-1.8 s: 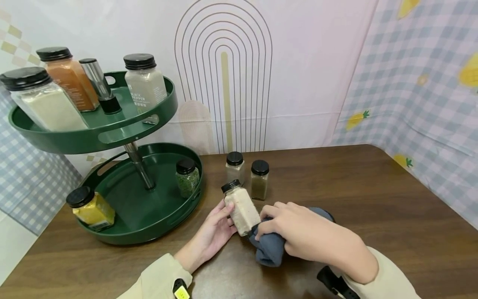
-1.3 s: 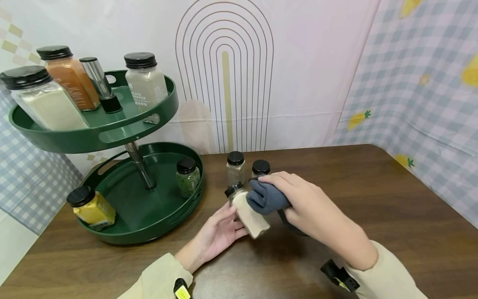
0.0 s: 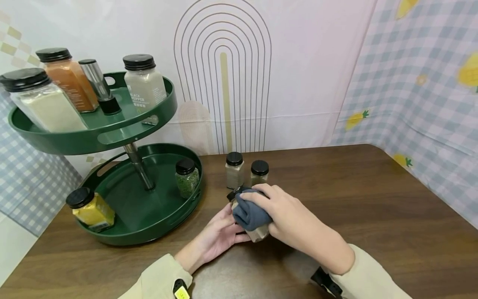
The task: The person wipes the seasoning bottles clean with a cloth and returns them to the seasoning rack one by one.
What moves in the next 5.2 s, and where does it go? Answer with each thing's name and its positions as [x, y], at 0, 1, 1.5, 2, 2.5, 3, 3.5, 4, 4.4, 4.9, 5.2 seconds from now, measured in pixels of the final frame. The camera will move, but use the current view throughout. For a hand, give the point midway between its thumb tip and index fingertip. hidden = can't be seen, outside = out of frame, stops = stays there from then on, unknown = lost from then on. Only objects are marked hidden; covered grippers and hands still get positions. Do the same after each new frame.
small jar of cream powder: [249, 216] [249, 215] [243, 210] [247, 212] [249, 218] [244, 212] [247, 220] [237, 205] stops
blue-grey cloth: [252, 211] [268, 200] [269, 222] [281, 203] [257, 219] [278, 226] [258, 211] [274, 236] [283, 210] [264, 216] [274, 215]
left hand: [245, 203] [243, 201] [239, 199] [241, 198] [244, 202] [243, 204] [246, 207] [234, 197] [235, 199] [236, 203] [236, 203]
right hand: [260, 204] [274, 196] [278, 217] [288, 197] [265, 213] [283, 215] [266, 205] [279, 224] [287, 202] [267, 207] [278, 208]

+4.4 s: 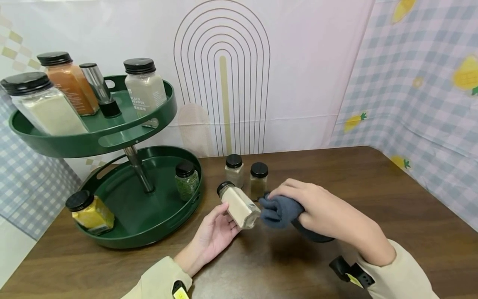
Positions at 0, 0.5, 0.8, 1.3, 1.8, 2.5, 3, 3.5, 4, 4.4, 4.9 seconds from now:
small jar of cream powder: [238, 205] [234, 207] [237, 207] [237, 209] [240, 206] [235, 209] [238, 210] [240, 208] [237, 207] [242, 209] [241, 217]
blue-grey cloth: [282, 212] [263, 218] [274, 217] [268, 214] [277, 217] [265, 213] [270, 217] [282, 210] [272, 218] [285, 213] [275, 217]
left hand: [234, 201] [236, 205] [235, 205] [239, 207] [236, 205] [238, 208] [238, 207] [237, 206] [236, 207] [238, 209] [245, 219]
right hand: [287, 204] [267, 208] [278, 210] [275, 204] [283, 212] [272, 208] [277, 213] [287, 205] [277, 210] [289, 208] [276, 209]

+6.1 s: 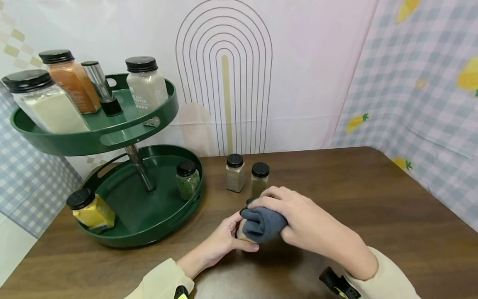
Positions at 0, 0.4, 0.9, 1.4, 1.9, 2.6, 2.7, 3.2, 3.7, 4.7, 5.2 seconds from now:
small jar of cream powder: [243, 230] [244, 212] [242, 215] [247, 226] [246, 212] [248, 223] [249, 224] [243, 215] [244, 219] [239, 216] [247, 216]
blue-grey cloth: [263, 223] [274, 218] [262, 212] [271, 219] [283, 200] [274, 219] [275, 219] [281, 198] [271, 226] [261, 230] [280, 210]
left hand: [261, 227] [252, 215] [255, 214] [262, 225] [256, 213] [263, 226] [263, 226] [254, 216] [257, 225] [251, 221] [256, 220]
right hand: [271, 209] [281, 210] [271, 203] [280, 211] [289, 192] [283, 212] [286, 213] [283, 190] [278, 218] [272, 222] [286, 204]

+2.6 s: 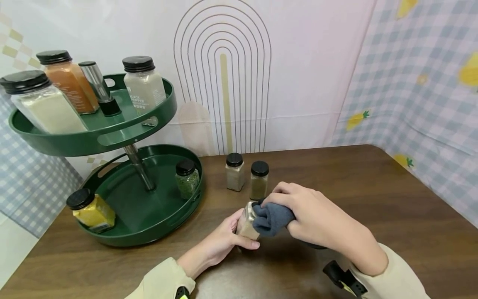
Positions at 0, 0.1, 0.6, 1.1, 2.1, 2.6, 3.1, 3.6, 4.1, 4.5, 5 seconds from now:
small jar of cream powder: [248, 223] [249, 223] [242, 214] [243, 218] [239, 215] [246, 215] [241, 218] [249, 215] [241, 218] [250, 215] [241, 222]
blue-grey cloth: [273, 218] [274, 219] [279, 197] [269, 226] [260, 229] [278, 209] [266, 214] [287, 211] [265, 230] [289, 230] [266, 218]
left hand: [262, 225] [262, 225] [254, 215] [256, 224] [251, 220] [255, 219] [257, 220] [257, 220] [256, 221] [257, 220] [260, 226]
right hand: [282, 212] [285, 212] [282, 189] [276, 217] [271, 221] [285, 204] [274, 208] [290, 205] [273, 221] [295, 220] [275, 212]

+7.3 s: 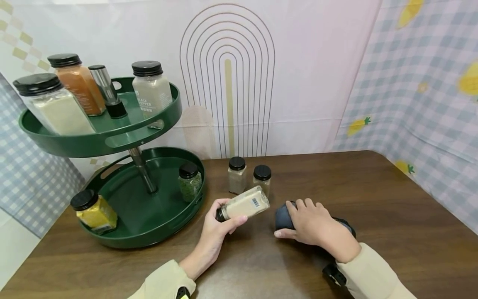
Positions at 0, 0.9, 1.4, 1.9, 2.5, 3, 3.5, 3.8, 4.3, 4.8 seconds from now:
small jar of cream powder: [243, 205] [211, 191] [151, 183] [150, 195] [168, 197] [167, 199] stops
blue-grey cloth: [290, 219] [311, 230] [311, 230] [311, 230] [311, 230] [311, 230] [311, 230] [311, 230] [311, 230] [293, 222]
left hand: [241, 210] [216, 186] [155, 171] [155, 187] [172, 193] [173, 197] [171, 197] [175, 179] [221, 184] [238, 174]
right hand: [284, 217] [233, 219] [170, 230] [175, 226] [193, 212] [191, 215] [191, 217] [208, 200] [281, 204] [292, 219]

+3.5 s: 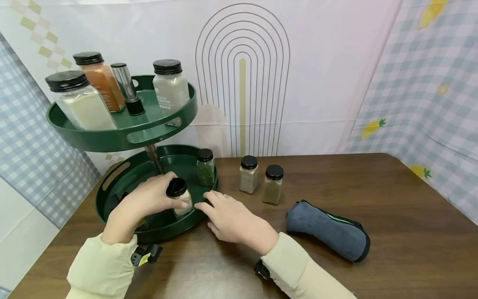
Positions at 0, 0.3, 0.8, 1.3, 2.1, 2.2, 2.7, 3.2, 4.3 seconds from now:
blue-grey cloth: [329, 230] [329, 230] [329, 230] [307, 223] [302, 217] [302, 217] [301, 216] [303, 213] [269, 195]
small jar of grey-brown powder: [249, 174] [249, 174] [249, 174] [249, 174] [255, 176] [254, 176] [253, 176] [248, 186] [256, 228]
left hand: [185, 194] [190, 176] [234, 182] [250, 173] [253, 177] [254, 178] [253, 178] [250, 186] [260, 216]
right hand: [204, 214] [221, 198] [295, 204] [303, 220] [305, 210] [304, 210] [305, 211] [306, 208] [272, 190]

